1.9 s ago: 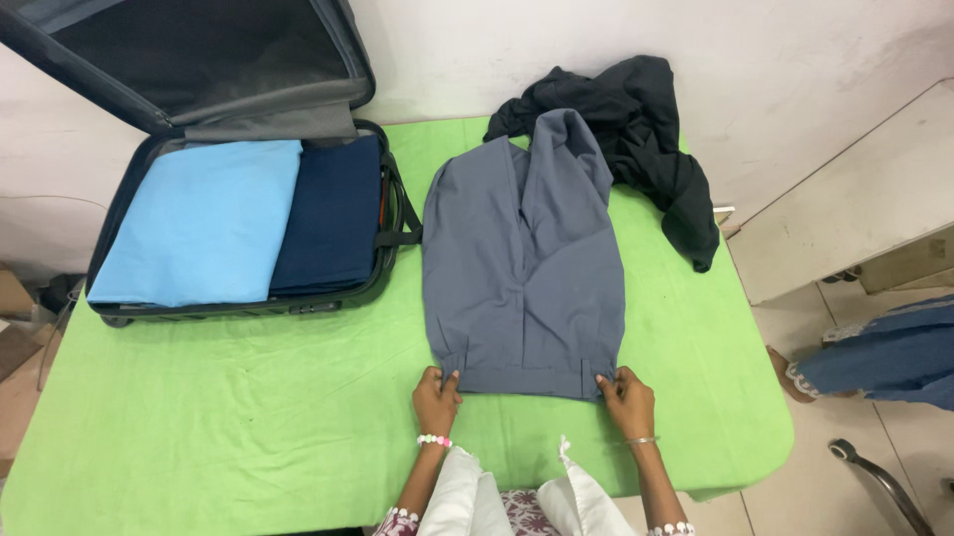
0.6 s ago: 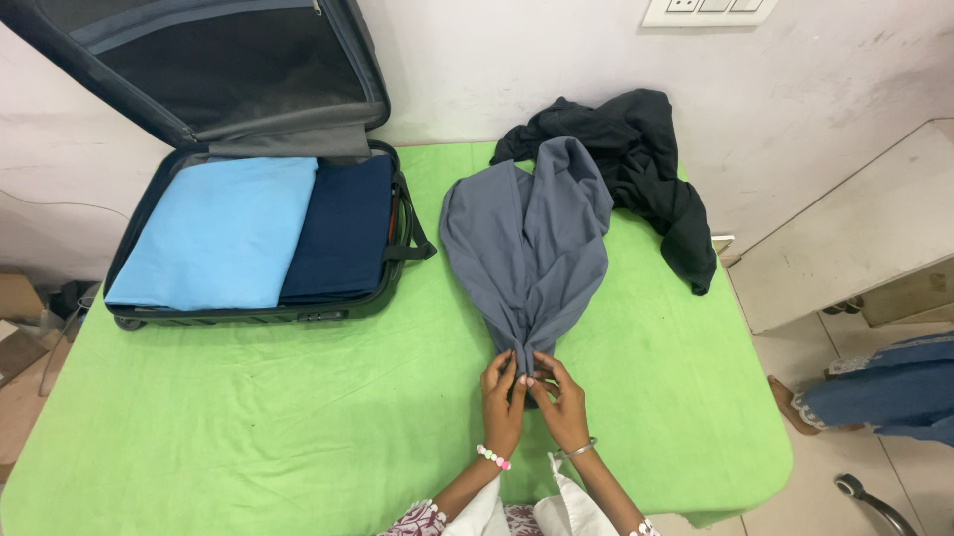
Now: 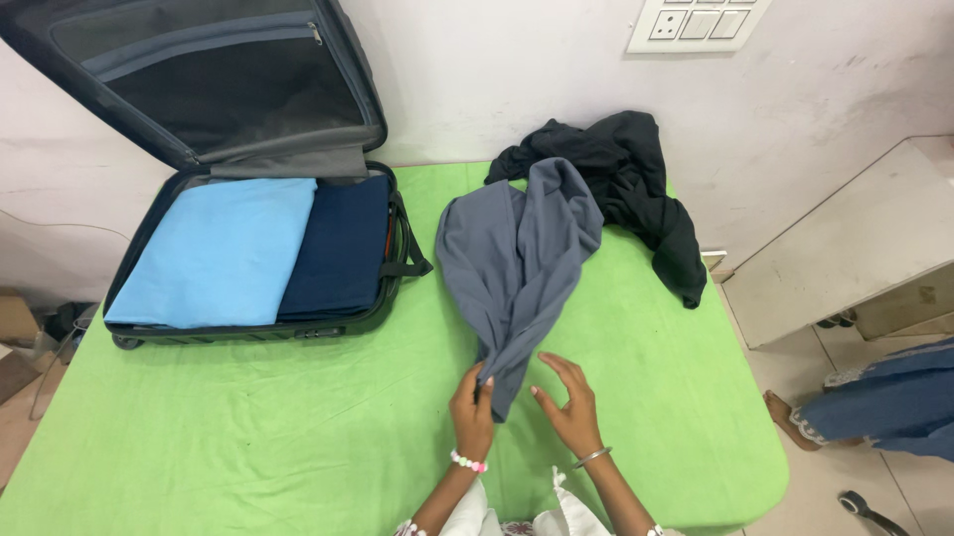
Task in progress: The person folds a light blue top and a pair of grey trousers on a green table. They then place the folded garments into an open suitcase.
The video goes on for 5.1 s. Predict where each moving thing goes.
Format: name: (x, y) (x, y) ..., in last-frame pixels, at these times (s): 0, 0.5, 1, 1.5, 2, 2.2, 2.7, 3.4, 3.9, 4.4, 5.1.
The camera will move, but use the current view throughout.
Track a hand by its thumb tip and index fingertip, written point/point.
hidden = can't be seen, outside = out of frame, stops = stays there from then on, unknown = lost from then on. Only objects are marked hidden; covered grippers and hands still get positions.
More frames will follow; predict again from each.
grey trousers: (517, 268) (425, 313) (403, 426) (447, 352) (450, 389) (454, 389) (460, 395) (458, 388) (461, 388) (462, 396) (469, 390)
left hand: (488, 378)/(486, 363) (303, 452)/(303, 434) outside (195, 431)/(202, 430) (213, 424)/(205, 412) (210, 428)/(202, 416) (203, 412)/(195, 404) (229, 394)/(218, 390) (232, 397)/(220, 388) (397, 365)/(392, 353) (474, 366)/(461, 358)
right hand: (534, 391)/(542, 356) (498, 358)/(497, 308) (467, 354)/(433, 306) (669, 323)/(680, 273) (637, 426)/(648, 381) (638, 448)/(639, 422) (716, 390)/(727, 372) (685, 385)/(677, 386) (638, 430)/(643, 419) (671, 330)/(678, 322) (668, 314)/(673, 311)

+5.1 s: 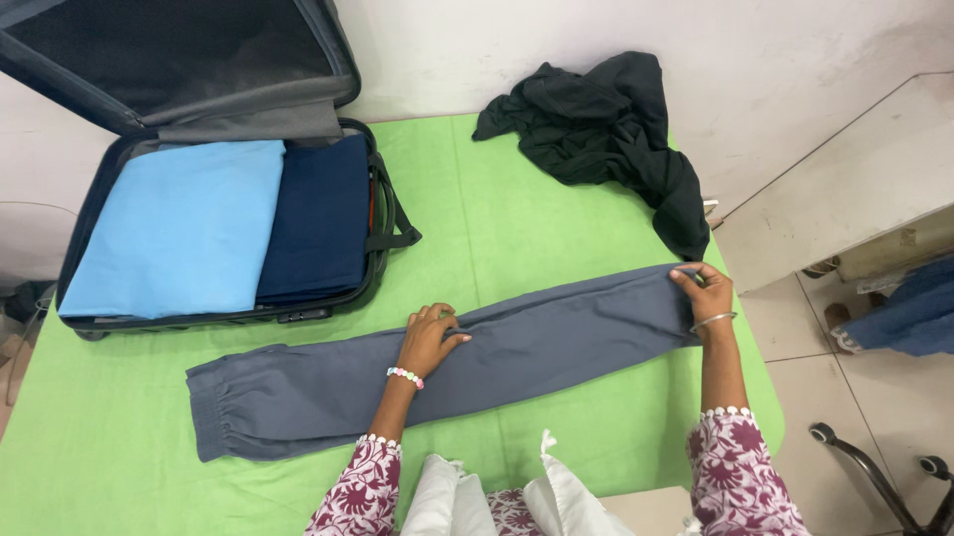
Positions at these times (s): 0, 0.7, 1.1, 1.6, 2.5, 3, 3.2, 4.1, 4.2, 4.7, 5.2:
grey trousers: (465, 362) (481, 351) (522, 252) (503, 347) (503, 351) (467, 356) (480, 353) (569, 344) (570, 352) (594, 335) (598, 331)
left hand: (469, 338)/(455, 331) (417, 335)/(412, 303) (439, 322)/(437, 313) (490, 424)/(494, 416) (327, 400)/(340, 387) (305, 386)/(323, 371) (324, 373)/(339, 362) (535, 376)/(514, 330) (529, 378)/(508, 336) (506, 369)/(479, 332) (519, 376)/(512, 321)
right hand: (666, 274)/(672, 271) (730, 258)/(743, 260) (762, 256)/(774, 256) (758, 355)/(753, 350) (396, 427)/(363, 404) (442, 426)/(429, 384) (449, 444)/(432, 400) (653, 333)/(614, 331) (631, 334)/(607, 331) (693, 325)/(730, 288) (681, 319)/(721, 312)

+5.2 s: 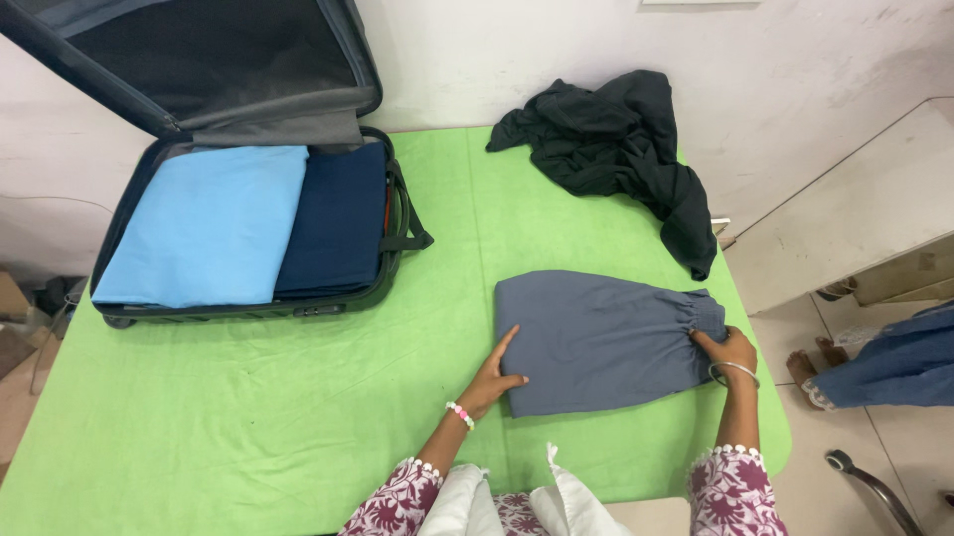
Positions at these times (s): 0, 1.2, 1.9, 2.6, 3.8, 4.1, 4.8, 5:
grey trousers: (604, 339) (518, 346) (543, 348) (538, 344) (546, 262) (530, 327) stops
left hand: (524, 381)/(518, 326) (463, 373)/(442, 343) (510, 362)/(491, 325) (448, 308)/(431, 299) (407, 328)/(424, 318) (402, 384)/(424, 377) (495, 367)/(481, 332) (558, 417)/(557, 386)
right hand: (687, 330)/(729, 325) (610, 339)/(635, 320) (568, 355)/(591, 316) (564, 353)/(583, 317) (666, 285)/(649, 261) (640, 373)/(618, 335) (596, 309)/(629, 273) (583, 289)/(595, 244)

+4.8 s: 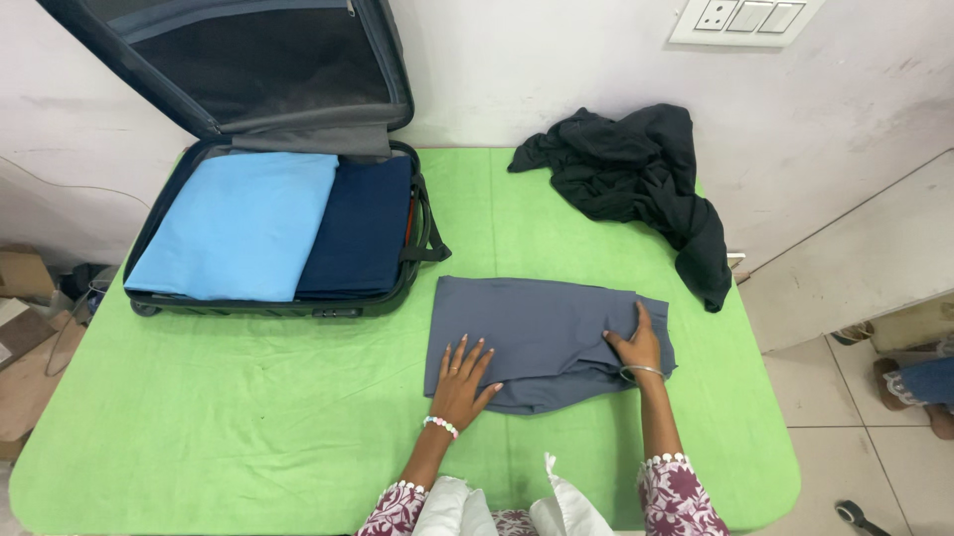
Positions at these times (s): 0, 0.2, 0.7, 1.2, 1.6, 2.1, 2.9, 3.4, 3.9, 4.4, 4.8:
grey trousers: (541, 342) (537, 341) (527, 341) (534, 345) (533, 343) (530, 344) (529, 347) (530, 348) (533, 346) (493, 386) (530, 371)
left hand: (501, 384)/(491, 349) (560, 439)/(562, 409) (466, 345)/(450, 322) (464, 346)/(450, 325) (463, 385)/(446, 373) (524, 340)/(518, 320) (477, 321)/(464, 290) (447, 325)/(423, 300) (439, 354)/(436, 309) (394, 413)/(382, 356) (474, 373)/(464, 305)
right hand: (605, 335)/(640, 303) (594, 315)/(609, 272) (579, 333)/(586, 286) (577, 348)/(589, 315) (575, 347)/(587, 318) (542, 320)/(555, 288) (555, 329)/(586, 300) (561, 331)/(594, 302) (563, 332)/(594, 304) (564, 346)/(535, 314) (539, 337)/(514, 320)

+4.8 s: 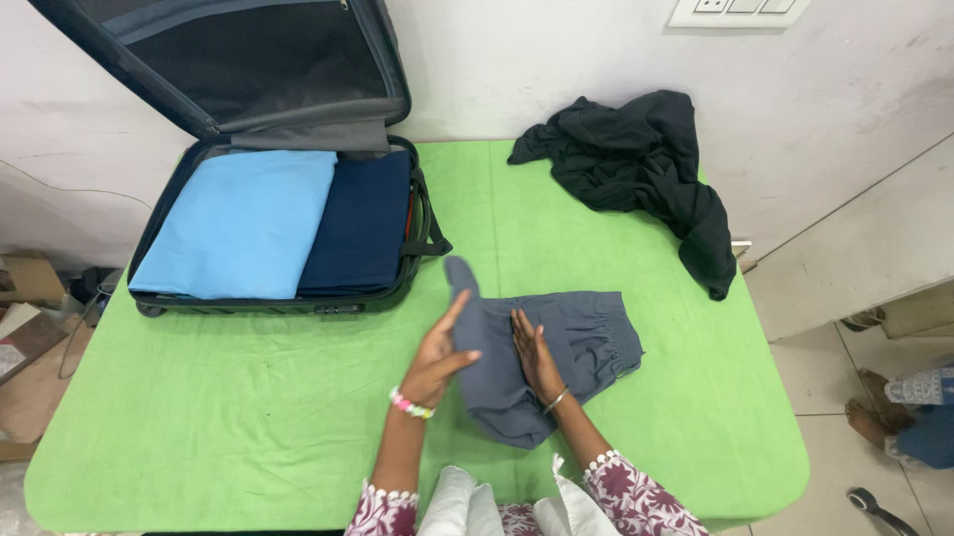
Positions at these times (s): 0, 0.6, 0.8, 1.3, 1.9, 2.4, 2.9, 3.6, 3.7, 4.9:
grey trousers: (537, 360) (549, 362) (546, 361) (579, 357) (584, 366) (584, 362) (586, 355) (584, 353) (586, 353) (575, 361)
left hand: (479, 362)/(468, 295) (505, 349)/(504, 333) (490, 349)/(487, 334) (575, 378)/(567, 342) (533, 301)/(517, 273) (546, 298)/(516, 300) (546, 297)/(517, 301) (543, 294)/(519, 299) (542, 294)/(519, 298) (571, 343)/(565, 308)
right hand: (545, 326)/(519, 310) (580, 357)/(586, 329) (563, 362)/(561, 327) (645, 350)/(636, 327) (592, 344)/(607, 315) (556, 341)/(579, 306) (524, 408)/(546, 401) (542, 408)/(550, 406) (546, 409)/(556, 408) (576, 331)/(592, 296)

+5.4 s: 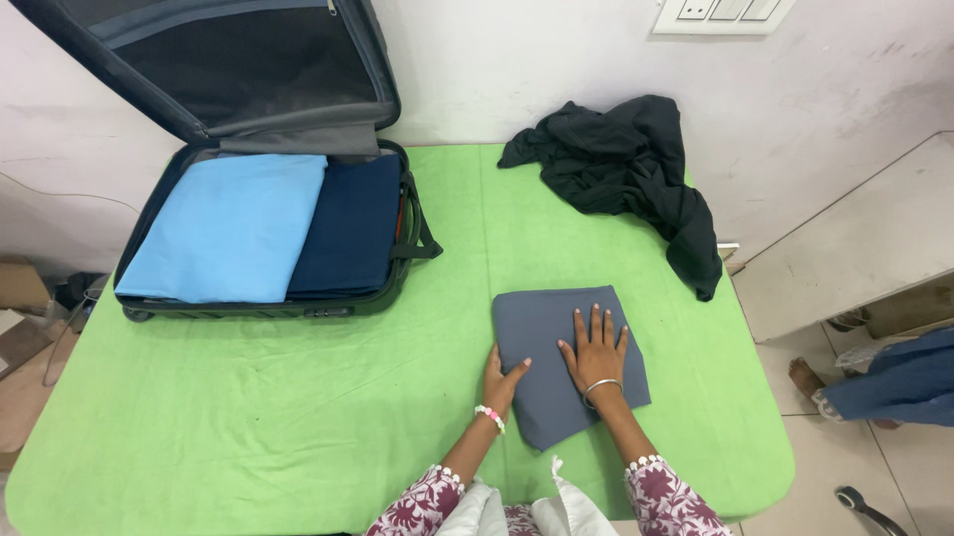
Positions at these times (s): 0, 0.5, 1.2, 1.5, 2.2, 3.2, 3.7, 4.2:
grey trousers: (568, 362) (563, 321) (522, 368) (519, 369) (519, 368) (519, 368) (513, 378) (411, 346)
left hand: (527, 362)/(503, 339) (551, 334)/(557, 313) (524, 404)/(514, 368) (499, 353)/(478, 352) (494, 345)/(483, 353) (477, 384)/(463, 367) (461, 410)/(423, 386) (373, 393)/(375, 370)
right hand: (561, 341)/(580, 308) (581, 342)/(579, 313) (588, 359)/(591, 339) (556, 354)/(573, 334) (555, 327)/(568, 324) (513, 329)/(522, 301) (518, 341)/(522, 313) (469, 323)/(477, 312)

